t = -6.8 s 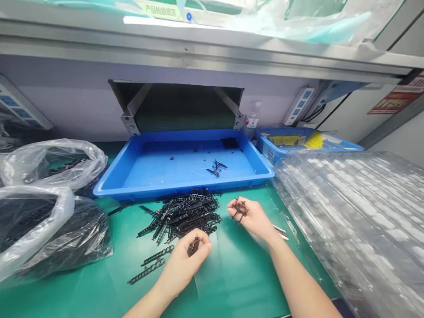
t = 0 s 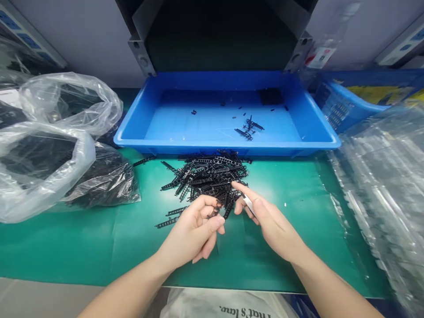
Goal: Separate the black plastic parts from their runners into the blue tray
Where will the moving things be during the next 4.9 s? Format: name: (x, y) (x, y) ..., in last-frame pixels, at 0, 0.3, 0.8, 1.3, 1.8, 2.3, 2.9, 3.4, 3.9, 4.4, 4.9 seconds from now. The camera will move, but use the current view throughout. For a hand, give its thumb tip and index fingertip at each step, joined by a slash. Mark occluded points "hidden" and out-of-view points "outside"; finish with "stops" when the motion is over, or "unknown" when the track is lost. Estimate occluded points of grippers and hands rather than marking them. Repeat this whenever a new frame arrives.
white utility knife: (250, 205) (230, 215) (226, 215) (225, 216) (225, 212) (226, 212) (249, 206) (253, 214) (245, 203) (229, 211) (227, 212)
bundle of black perforated plastic strips: (216, 211) (217, 208) (215, 206) (215, 205) (214, 203) (214, 205) (202, 191) (214, 211) (206, 203) stops
left hand: (222, 216)/(219, 212) (220, 213)/(217, 209) (219, 211)/(215, 208) (218, 208)/(215, 209) (220, 207)/(214, 209) (221, 207)/(215, 208) (203, 191)/(205, 188) (229, 217)/(229, 213) (222, 204)/(220, 202) (220, 203)/(218, 201) (223, 204)/(217, 203)
right hand: (246, 199)/(229, 189) (231, 217)/(220, 203) (229, 218)/(219, 199) (227, 219)/(219, 200) (229, 215)/(218, 198) (230, 215)/(218, 199) (235, 205)/(229, 193) (238, 211)/(226, 202) (239, 205)/(230, 193) (231, 213)/(221, 199) (232, 213)/(220, 200)

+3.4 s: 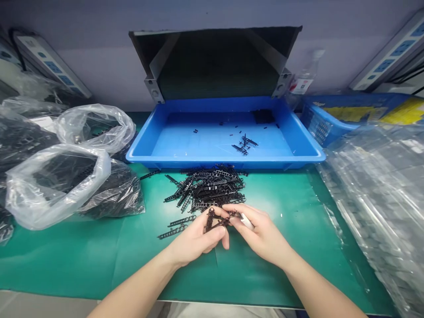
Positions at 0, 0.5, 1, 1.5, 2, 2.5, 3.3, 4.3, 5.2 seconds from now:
white utility knife: (246, 221) (239, 212) (225, 220) (224, 220) (227, 217) (247, 213) (226, 219) (225, 218) (244, 213)
bundle of black perforated plastic strips: (211, 219) (204, 212) (204, 212) (204, 212) (200, 208) (204, 210) (199, 213) (201, 213) (206, 215)
left hand: (224, 224)/(225, 221) (218, 213)/(217, 211) (217, 211)/(215, 210) (220, 212)/(214, 212) (211, 207)/(207, 205) (207, 211)/(208, 207) (217, 213)/(214, 209) (218, 213)/(215, 210) (204, 215)/(209, 208)
right hand: (233, 218)/(223, 211) (234, 213)/(226, 202) (227, 221)/(219, 209) (227, 221)/(217, 210) (231, 215)/(221, 204) (234, 210)/(230, 205) (228, 220)/(218, 208) (226, 219)/(216, 206) (233, 210)/(231, 212)

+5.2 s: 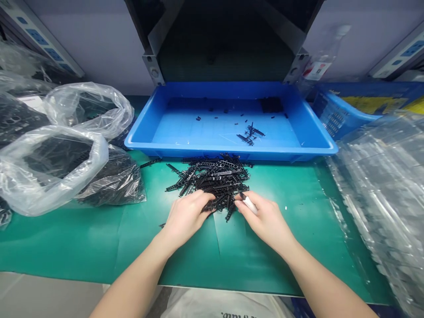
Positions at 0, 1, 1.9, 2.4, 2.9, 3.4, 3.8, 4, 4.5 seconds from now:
white utility knife: (250, 205) (232, 211) (228, 212) (252, 195) (248, 190) (241, 193) (241, 193) (252, 196) (230, 208)
bundle of black perforated plastic strips: (209, 206) (205, 201) (207, 203) (199, 194) (199, 196) (202, 196) (209, 200) (206, 200) (205, 199)
left hand: (208, 205)/(213, 199) (223, 208)/(217, 203) (223, 206)/(218, 204) (215, 194)/(212, 192) (211, 192)/(210, 199) (211, 194)/(211, 195) (215, 198)/(216, 197) (224, 205)/(218, 200) (220, 201)/(219, 207)
right hand: (239, 201)/(236, 203) (235, 212)/(222, 199) (232, 214)/(222, 199) (242, 194)/(240, 182) (241, 190)/(238, 185) (230, 193)/(231, 189) (231, 193)/(230, 191) (237, 196)/(234, 195) (233, 209)/(222, 195)

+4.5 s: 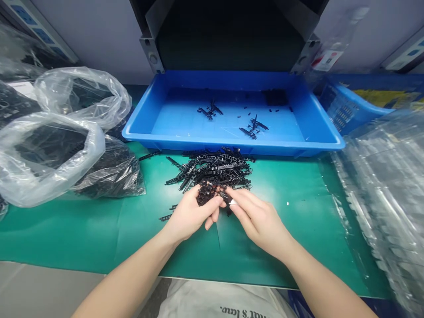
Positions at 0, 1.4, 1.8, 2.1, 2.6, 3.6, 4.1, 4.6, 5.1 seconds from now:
white utility knife: (233, 202) (251, 184) (258, 196) (253, 196) (232, 203) (254, 189) (251, 185) (252, 191) (244, 195)
bundle of black perforated plastic strips: (206, 193) (198, 186) (196, 187) (210, 198) (208, 195) (207, 192) (204, 192) (216, 203) (206, 194)
left hand: (222, 196)/(221, 202) (214, 187)/(210, 185) (214, 190)/(209, 193) (229, 204)/(225, 202) (225, 200)/(220, 199) (223, 195)/(218, 199) (217, 193)/(213, 193) (213, 199)/(225, 195) (226, 197)/(224, 200)
right hand: (236, 204)/(224, 189) (240, 183)/(240, 175) (244, 194)/(243, 197) (240, 195)/(235, 188) (233, 204)/(222, 191) (241, 188)/(240, 177) (238, 185)/(240, 187) (238, 191)/(240, 197) (240, 196)/(230, 190)

